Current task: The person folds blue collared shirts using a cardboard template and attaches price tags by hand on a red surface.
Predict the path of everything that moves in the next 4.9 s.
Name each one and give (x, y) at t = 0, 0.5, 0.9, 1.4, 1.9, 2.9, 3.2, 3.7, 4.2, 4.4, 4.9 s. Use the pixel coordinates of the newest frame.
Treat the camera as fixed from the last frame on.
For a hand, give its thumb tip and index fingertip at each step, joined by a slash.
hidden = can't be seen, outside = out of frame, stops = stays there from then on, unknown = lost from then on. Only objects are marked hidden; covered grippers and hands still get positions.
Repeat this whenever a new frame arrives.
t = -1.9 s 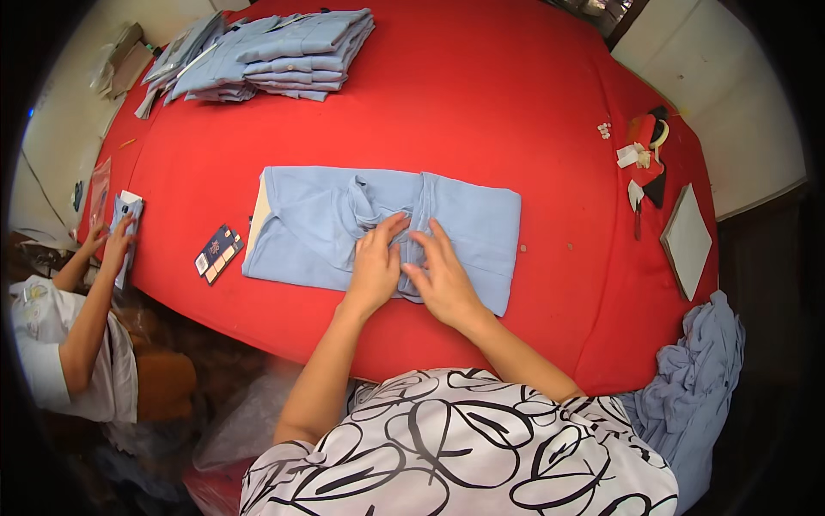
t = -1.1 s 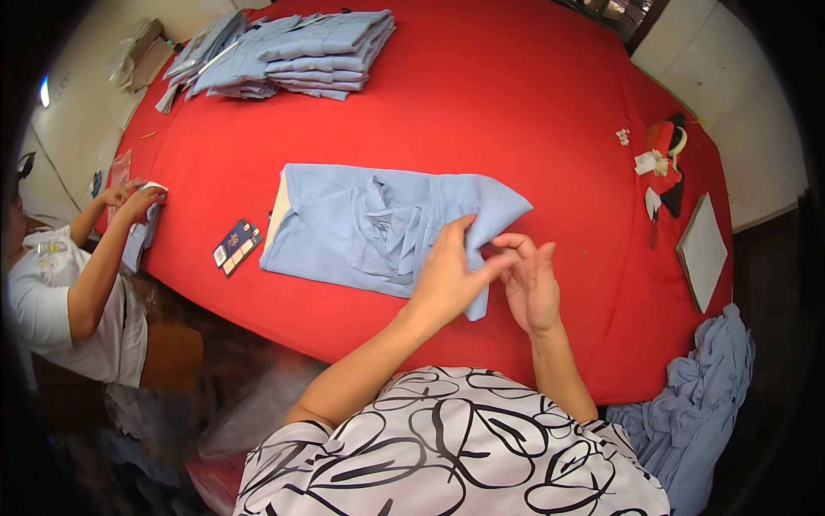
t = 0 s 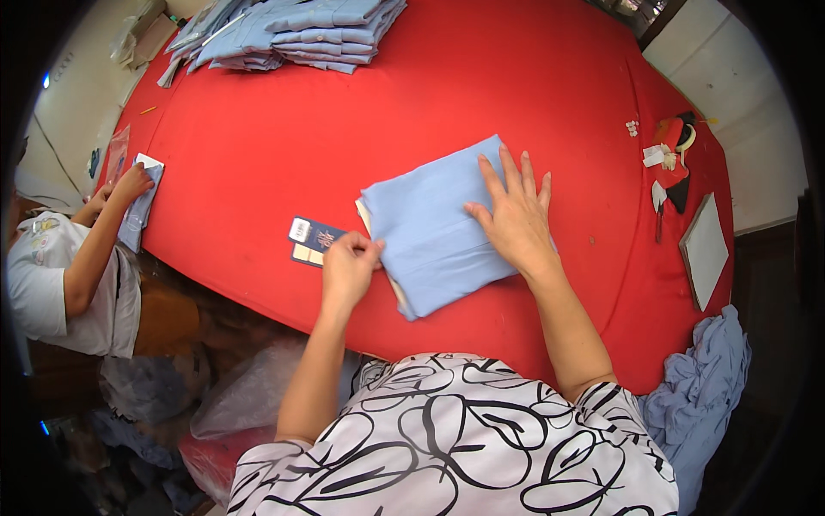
folded blue shirt with tag: (445, 226) (493, 226) (484, 229) (484, 230) (484, 230) (471, 280) (450, 237) (449, 237) stops
left hand: (382, 242)/(374, 255) (426, 282)/(420, 285) (403, 249)/(397, 238) (408, 245)/(391, 245) (404, 246)/(388, 238) (393, 138)/(415, 112) (417, 135)/(421, 131) (415, 139)/(417, 139) (416, 136)/(417, 138) (412, 138)/(412, 139) (421, 143)/(421, 138)
right hand: (466, 203)/(488, 159) (425, 261)/(416, 232) (516, 314)/(514, 309) (500, 301)/(498, 310) (481, 320)/(504, 300) (606, 203)/(607, 193) (527, 160)/(524, 164) (520, 167)/(525, 173) (509, 389)/(505, 371) (538, 404)/(538, 401) (513, 196)/(519, 172)

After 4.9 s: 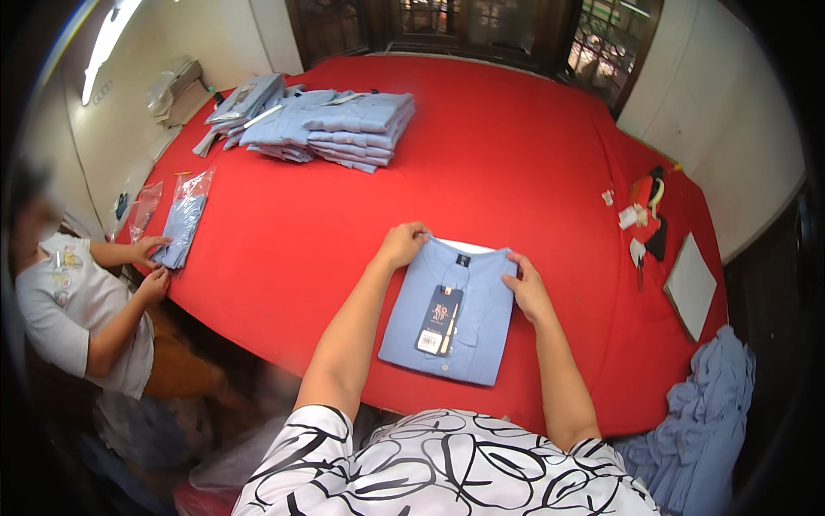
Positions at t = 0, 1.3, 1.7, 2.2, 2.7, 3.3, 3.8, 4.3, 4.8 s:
folded blue shirt with tag: (449, 310) (310, 217) stops
bundle of unfolded blue shirts: hidden (696, 469) (696, 469) (696, 469) (696, 469) (696, 469) (693, 460) (704, 463) (713, 475)
left hand: (426, 237)/(426, 233) (418, 245)/(412, 222) (497, 410)/(509, 406) unknown
right hand: (503, 276)/(507, 256) (569, 242)/(600, 240) (512, 474)/(540, 471) (587, 423)/(610, 436) (655, 496)/(659, 491) unknown

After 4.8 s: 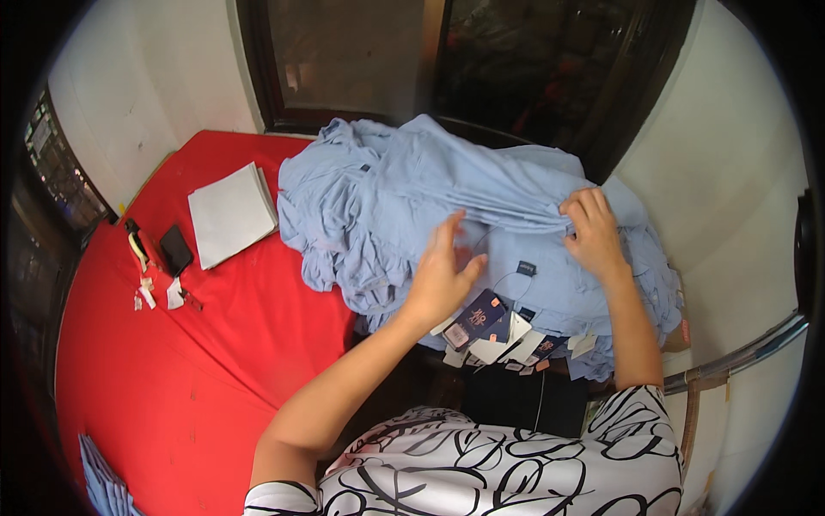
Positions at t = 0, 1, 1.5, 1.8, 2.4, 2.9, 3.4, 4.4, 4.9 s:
bundle of unfolded blue shirts: (470, 193) (497, 201) (436, 197) (164, 340) outside (277, 513) outside (68, 324) (100, 349)
left hand: (487, 264)/(464, 214) (443, 192)/(455, 179) (212, 200)/(215, 164) unknown
right hand: (569, 233)/(565, 212) (620, 229)/(615, 200) (682, 121)/(684, 97) unknown

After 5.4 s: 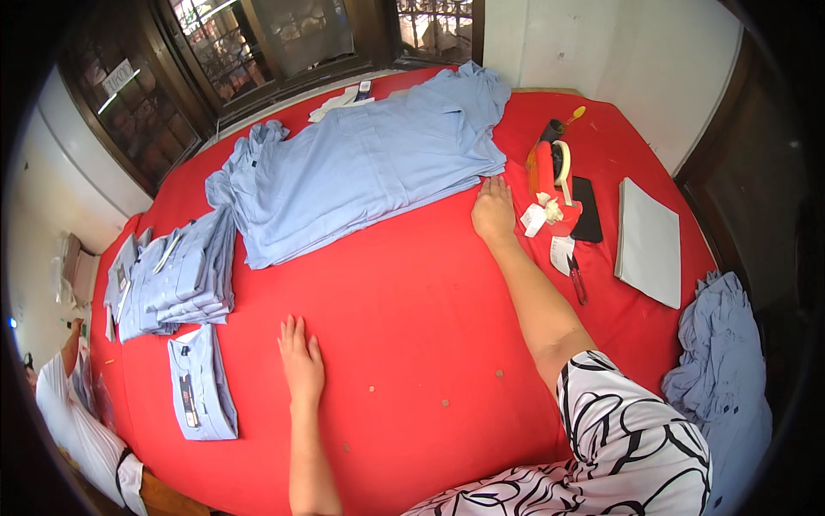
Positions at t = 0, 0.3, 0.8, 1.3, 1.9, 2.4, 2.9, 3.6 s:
bundle of unfolded blue shirts: hidden hidden hidden hidden hidden hidden (736, 423) (717, 410)
left hand: (312, 340)/(298, 320) (318, 394)/(299, 377) (320, 399)/(302, 385) (317, 399)/(298, 384) (316, 399)/(298, 384) (316, 397)/(297, 383) (301, 380)/(287, 366) unknown
right hand: (481, 195)/(490, 179) (498, 214)/(503, 197) (497, 219)/(498, 216) (500, 202)/(494, 197) (507, 227)/(510, 207) (503, 224)/(498, 213) (694, 389)/(694, 380) unknown

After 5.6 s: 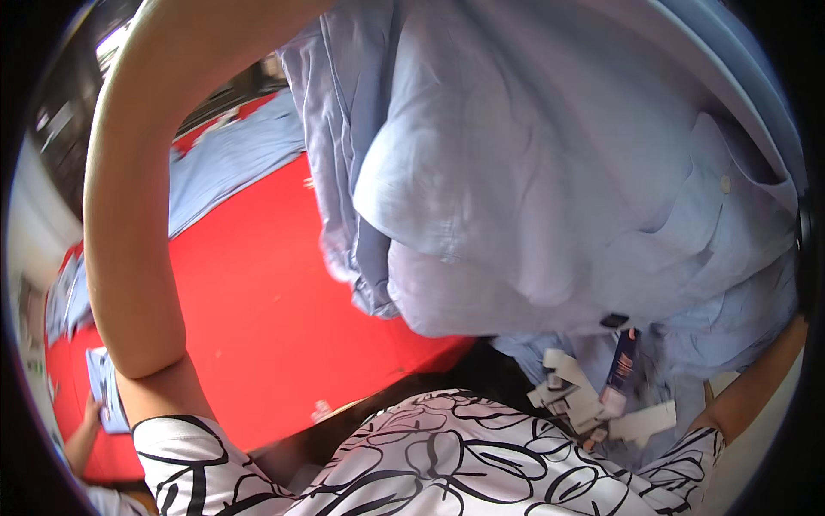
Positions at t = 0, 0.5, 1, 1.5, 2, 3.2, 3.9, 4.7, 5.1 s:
bundle of unfolded blue shirts: (554, 181) (64, 105) (97, 108) (195, 208) (158, 241) stops
blue long-sleeved shirt: hidden hidden hidden hidden (145, 228) outside hidden outside outside
blue shirt with buttoned cuff: hidden hidden hidden hidden hidden (93, 358) (93, 358) (190, 252) (176, 229)

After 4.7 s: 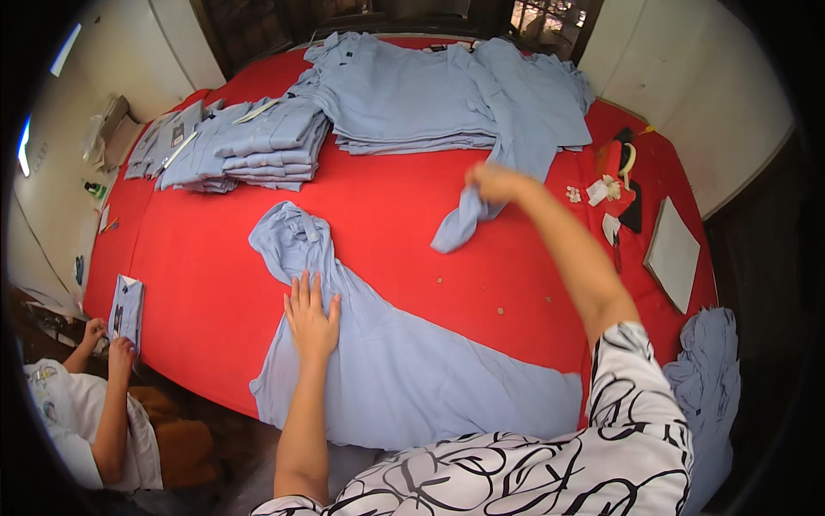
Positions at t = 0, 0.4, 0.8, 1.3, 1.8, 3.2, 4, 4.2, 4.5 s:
blue long-sleeved shirt: (393, 374) (403, 381) (430, 356) (430, 311) stops
blue shirt with buttoned cuff: (503, 135) (507, 115) stops
white cardboard sheet: (673, 253) (673, 253) (673, 253) (673, 253) (673, 253) (673, 253) (673, 253) (704, 252) (686, 246)
left hand: (340, 296)/(320, 273) (307, 303)/(281, 286) (299, 224)/(289, 221) (318, 265)/(299, 240) (255, 324)/(245, 304) (272, 259)/(262, 238) (287, 288)/(278, 266) (285, 358)/(267, 341) (294, 309)/(277, 290)
right hand: (485, 175)/(474, 169) (533, 288)/(543, 266) (580, 284)/(591, 278) (541, 251)/(553, 228) (570, 321)/(585, 301) (569, 353)/(590, 332) (637, 220)/(656, 217) (660, 245)/(672, 251) (681, 244)/(682, 244)

